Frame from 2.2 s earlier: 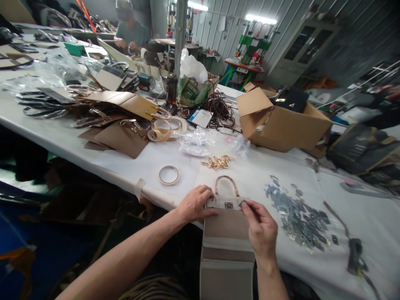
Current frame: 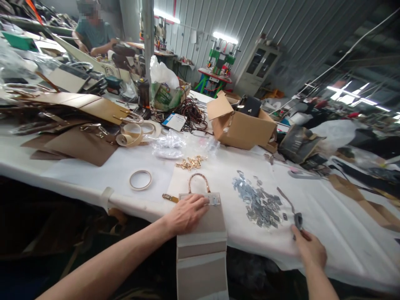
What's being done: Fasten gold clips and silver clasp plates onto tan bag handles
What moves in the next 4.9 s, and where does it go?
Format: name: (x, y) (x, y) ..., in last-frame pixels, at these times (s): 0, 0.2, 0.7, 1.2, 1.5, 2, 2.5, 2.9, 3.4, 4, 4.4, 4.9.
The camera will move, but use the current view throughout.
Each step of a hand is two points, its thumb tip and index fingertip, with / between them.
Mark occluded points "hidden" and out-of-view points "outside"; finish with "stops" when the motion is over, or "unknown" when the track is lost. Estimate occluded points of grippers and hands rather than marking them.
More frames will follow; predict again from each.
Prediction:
dark metal pliers: (299, 225) (300, 225) (314, 211) (237, 194) (234, 202) (231, 200) (228, 193) (227, 187) (221, 186) (226, 193) (229, 195) (230, 199)
left hand: (201, 216)/(211, 209) (209, 217)/(215, 208) (211, 217)/(217, 204) (211, 214)/(215, 205) (211, 213)/(214, 206) (211, 213)/(213, 206) (216, 211)/(212, 199) (217, 214)/(212, 197) (215, 213)/(211, 199) (216, 214)/(211, 198) (216, 214)/(211, 198) (199, 210)/(200, 196)
right hand: (292, 227)/(302, 235) (295, 226)/(303, 233) (311, 214)/(307, 218) (244, 186)/(242, 194) (243, 195)/(241, 209) (234, 194)/(232, 208) (231, 186)/(231, 200) (232, 177)/(234, 191) (220, 176)/(223, 190) (230, 183)/(231, 198) (231, 184)/(232, 200) (236, 188)/(235, 202)

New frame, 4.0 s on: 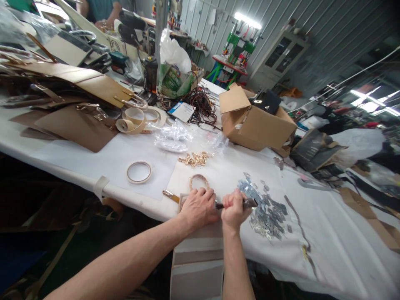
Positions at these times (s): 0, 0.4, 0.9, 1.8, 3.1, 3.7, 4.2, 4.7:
dark metal pliers: (237, 204) (238, 206) (242, 212) (227, 215) (232, 199) (215, 199) (221, 205) (221, 217)
left hand: (217, 218)/(213, 201) (217, 218)/(214, 201) (199, 214)/(202, 198) (199, 208)/(202, 199) (200, 211)/(201, 201) (200, 210)/(202, 202) (200, 212)/(201, 201) (199, 218)/(201, 200)
right hand: (239, 189)/(237, 206) (240, 190)/(238, 207) (248, 197)/(244, 213) (232, 204)/(227, 218) (228, 182)/(229, 201) (211, 183)/(214, 200) (220, 189)/(221, 207) (221, 202)/(219, 220)

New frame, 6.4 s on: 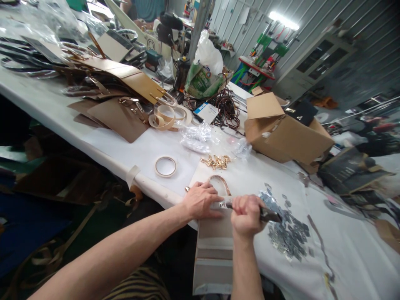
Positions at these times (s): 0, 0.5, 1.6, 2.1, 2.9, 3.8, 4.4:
dark metal pliers: (253, 212) (264, 222) (233, 223) (232, 226) (235, 226) (234, 224) (224, 203)
left hand: (223, 217)/(223, 200) (222, 221)/(223, 199) (207, 219)/(212, 199) (207, 218)/(212, 199) (207, 219)/(212, 198) (207, 218)/(212, 198) (206, 215)/(213, 195)
right hand: (251, 195)/(250, 213) (262, 205)/(260, 224) (237, 211)/(232, 226) (236, 214)/(230, 228) (240, 217)/(233, 229) (239, 215)/(232, 229) (223, 189)/(221, 205)

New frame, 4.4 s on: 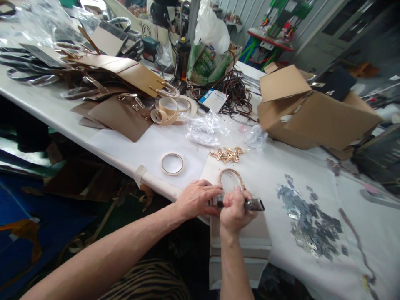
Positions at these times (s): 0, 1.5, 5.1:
tan bag panel with handle: (241, 236) (232, 238) hidden
dark metal pliers: (240, 203) (267, 228) hidden
left hand: (219, 215)/(225, 193) (219, 220)/(224, 195) (145, 175)/(141, 187)
right hand: (238, 188)/(236, 206) (261, 196)/(257, 216) unknown

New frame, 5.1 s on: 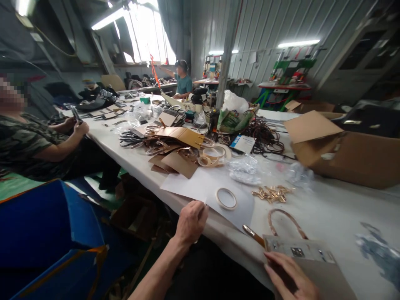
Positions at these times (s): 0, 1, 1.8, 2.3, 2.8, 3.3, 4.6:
tan bag panel with handle: hidden (319, 286) outside outside outside outside outside
strip of beige tape: (205, 208) (198, 218) (214, 249) (250, 271) (264, 284) (234, 280) (230, 273)
left hand: (206, 208)/(204, 219) (196, 223)/(199, 222) (215, 242)/(214, 254) (248, 271)/(241, 279) (265, 292)/(253, 297) (251, 247)/(241, 261) (257, 268)/(253, 246)

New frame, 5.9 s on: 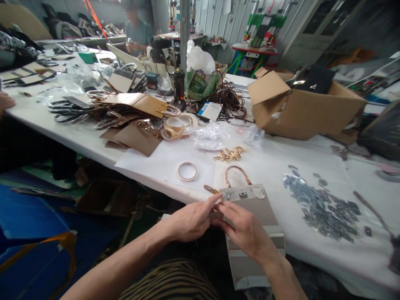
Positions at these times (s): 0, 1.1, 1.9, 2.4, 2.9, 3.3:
tan bag panel with handle: (255, 228) (255, 228) (253, 230) (254, 226) (254, 225) (250, 221)
strip of beige tape: (209, 215) (215, 238) (174, 222) (172, 217) (171, 217) (169, 220)
left hand: (211, 220)/(222, 195) (218, 233)/(213, 243) (212, 241)/(216, 251) (206, 230)/(209, 241) (208, 221)/(211, 228) (213, 214)/(216, 211)
right hand: (217, 219)/(212, 209) (221, 246)/(219, 251) (245, 197)/(246, 200) (244, 195)/(243, 195) (242, 189)/(239, 188) (239, 182)/(237, 181)

